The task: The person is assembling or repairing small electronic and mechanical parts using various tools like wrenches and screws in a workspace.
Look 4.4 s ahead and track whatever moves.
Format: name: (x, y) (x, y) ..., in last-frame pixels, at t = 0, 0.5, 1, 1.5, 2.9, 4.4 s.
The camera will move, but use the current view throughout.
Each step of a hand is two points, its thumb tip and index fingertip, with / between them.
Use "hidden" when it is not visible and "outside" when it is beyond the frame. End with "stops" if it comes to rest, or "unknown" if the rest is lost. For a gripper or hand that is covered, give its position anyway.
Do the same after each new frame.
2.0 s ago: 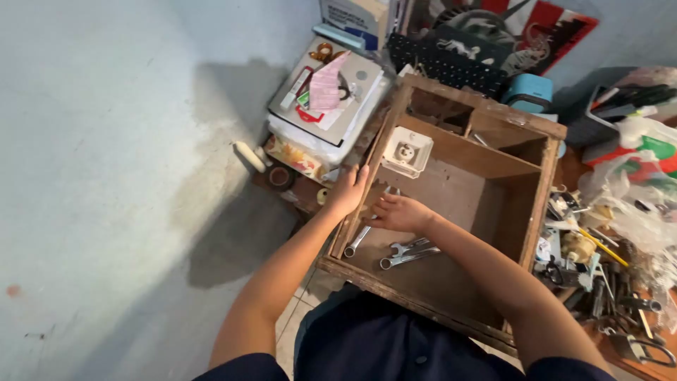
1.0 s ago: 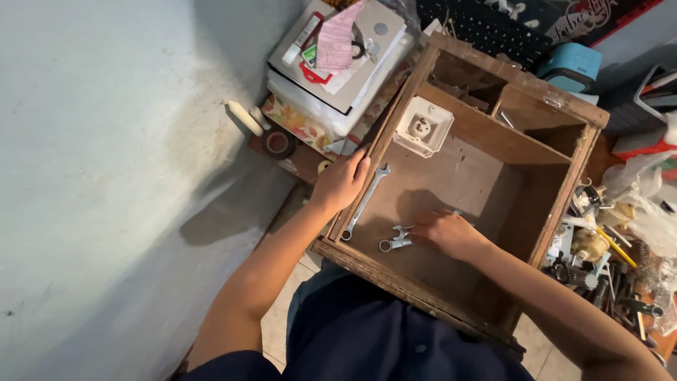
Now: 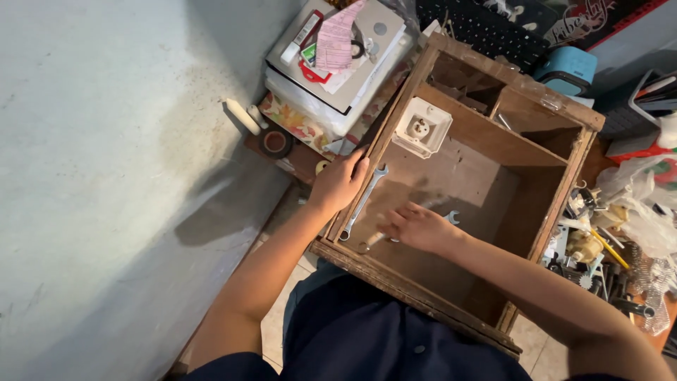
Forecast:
long steel combination wrench: (364, 202) (364, 202) (363, 203) (367, 207) (374, 182) hidden
shiny combination wrench: (400, 225) (379, 204) (380, 205) (381, 210) (417, 214) (400, 221)
left hand: (366, 160)/(363, 150) (366, 161)/(361, 152) (366, 162)/(360, 153) (366, 161)/(363, 151) (362, 200)/(383, 176) (373, 190)/(382, 168)
right hand: (402, 231)/(379, 224) (383, 217)/(355, 212) (373, 213)/(359, 205) (373, 213)/(358, 205) (419, 216)/(389, 212) (402, 222)/(386, 218)

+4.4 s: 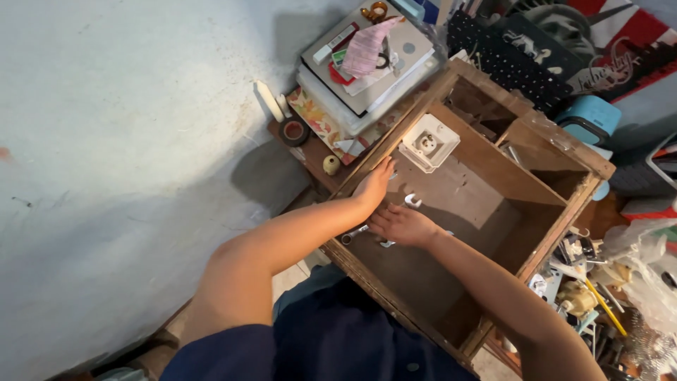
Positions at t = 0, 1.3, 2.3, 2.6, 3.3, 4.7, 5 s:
short double open-end wrench: (416, 239) (416, 239) (422, 245) (386, 237) (377, 235) (362, 238) (362, 238)
left hand: (367, 193)/(380, 175) (366, 202)/(371, 165) (356, 198)/(369, 163) (359, 203)/(372, 163) (360, 206)/(373, 166) (470, 309)/(498, 304) (520, 337)/(540, 336)
right hand: (385, 227)/(370, 220) (398, 226)/(377, 219) (417, 248)/(433, 230) (383, 234)/(398, 222) (381, 245)/(363, 236) (524, 353)/(522, 337) outside/(570, 374)

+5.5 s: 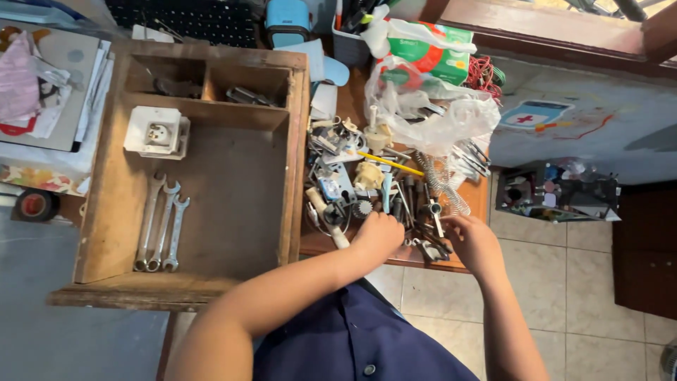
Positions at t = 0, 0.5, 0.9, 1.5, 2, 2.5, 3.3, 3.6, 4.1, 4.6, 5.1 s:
black Y-shaped socket wrench: (413, 225) (413, 225) (416, 223) (417, 223) (416, 221) (418, 218) (408, 210) (403, 204) (384, 197) (279, 189) (232, 207)
left hand: (396, 237)/(391, 233) (396, 239)/(394, 231) (393, 242)/(403, 230) (393, 239)/(411, 228) (397, 237)/(408, 225) (400, 229)/(395, 220) (389, 213)/(386, 212) (383, 210)/(382, 206) (348, 208)/(348, 203) (241, 205)/(232, 198) (193, 215)/(203, 207)
right hand: (447, 230)/(442, 221) (440, 231)/(443, 223) (438, 235)/(438, 221) (435, 236)/(440, 223) (439, 228)/(443, 219) (441, 223)/(443, 219) (436, 231)/(438, 227) (450, 225)/(449, 223) (409, 215)/(406, 202) (301, 212)/(304, 204) (255, 227)/(264, 220)

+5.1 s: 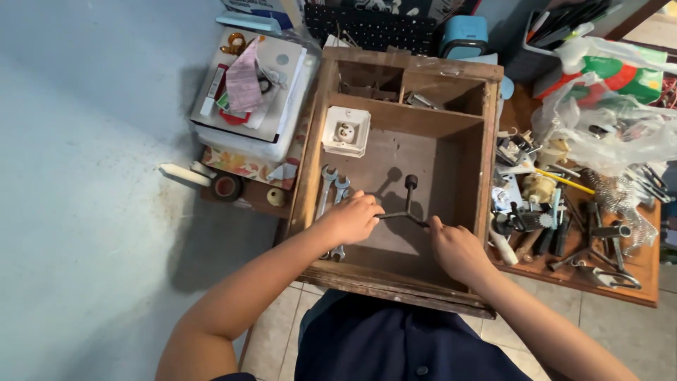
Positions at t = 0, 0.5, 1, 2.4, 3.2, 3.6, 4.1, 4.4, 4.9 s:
black Y-shaped socket wrench: (407, 214) (409, 224) (411, 239) (407, 246) stops
dark steel Y-shaped socket wrench: (588, 249) (588, 249) (588, 249) (588, 249) (588, 249) (588, 249) (588, 249) (579, 244) (571, 250)
left hand: (377, 219)/(381, 212) (378, 231)/(381, 231) (379, 245)/(382, 244) (378, 249)/(384, 240) (494, 235)/(505, 232) (530, 241)/(544, 240) (556, 253)/(563, 249) (545, 258)/(550, 252) (534, 263)/(533, 258)
right hand: (433, 235)/(437, 228) (429, 239)/(435, 235) (428, 250)/(433, 249) (429, 254)/(430, 248) (526, 268)/(522, 258) (573, 263)/(568, 255) (628, 249)/(624, 245) (612, 256)/(612, 252) (598, 263)/(607, 261)

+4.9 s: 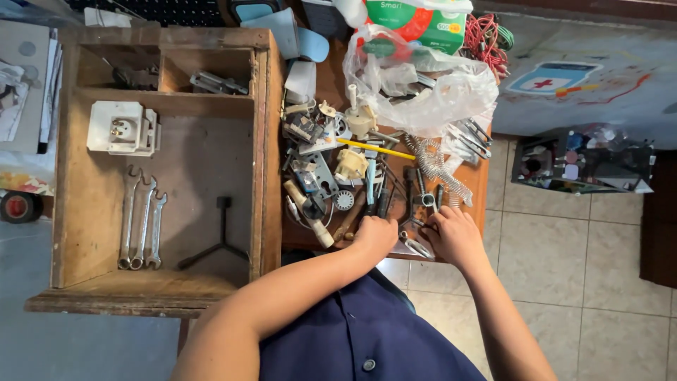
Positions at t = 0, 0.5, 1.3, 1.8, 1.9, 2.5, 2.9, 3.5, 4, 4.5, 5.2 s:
dark steel Y-shaped socket wrench: (410, 218) (411, 211) (401, 203) (342, 200) (325, 202) (225, 213) (220, 213) (241, 221) (241, 224) stops
left hand: (385, 233)/(384, 229) (385, 230)/(385, 223) (362, 226)/(365, 217) (299, 230)/(302, 217) (280, 231)/(282, 221) (191, 240)/(193, 227) (189, 231)/(201, 223) (213, 229)/(219, 228) (213, 232)/(218, 232) (216, 233)/(222, 233) (215, 239)/(224, 227)
right hand: (424, 231)/(433, 227) (429, 227)/(433, 220) (418, 224)/(418, 209) (359, 223)/(366, 210) (345, 226)/(347, 211) (249, 239)/(245, 220) (243, 227)/(245, 219) (252, 234)/(255, 223) (253, 242)/(253, 227) (258, 245)/(259, 231) (250, 246)/(258, 222)

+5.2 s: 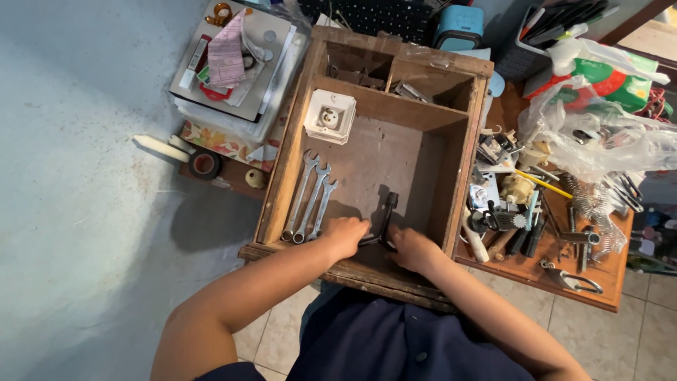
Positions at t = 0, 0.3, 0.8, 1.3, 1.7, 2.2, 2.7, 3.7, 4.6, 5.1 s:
black-handled hand tool: (517, 240) (517, 240) (517, 240) (517, 240) (517, 240) (523, 239) (564, 243) (460, 228) (420, 218) (420, 221)
left hand: (353, 243)/(363, 233) (363, 239)/(368, 220) (412, 231)/(417, 220) (475, 239)/(486, 236) (506, 253)/(508, 250) (499, 251)/(496, 253) (510, 247)/(506, 242) (449, 211)/(461, 211) (418, 214)/(423, 208) (410, 214)/(419, 209)
right hand: (388, 256)/(395, 235) (405, 251)/(405, 238) (465, 263)/(464, 254) (531, 271)/(529, 259) (539, 253)/(543, 252) (522, 251)/(529, 253) (560, 250)/(568, 254) (458, 246)/(473, 241) (414, 238)/(414, 237) (408, 250)/(408, 250)

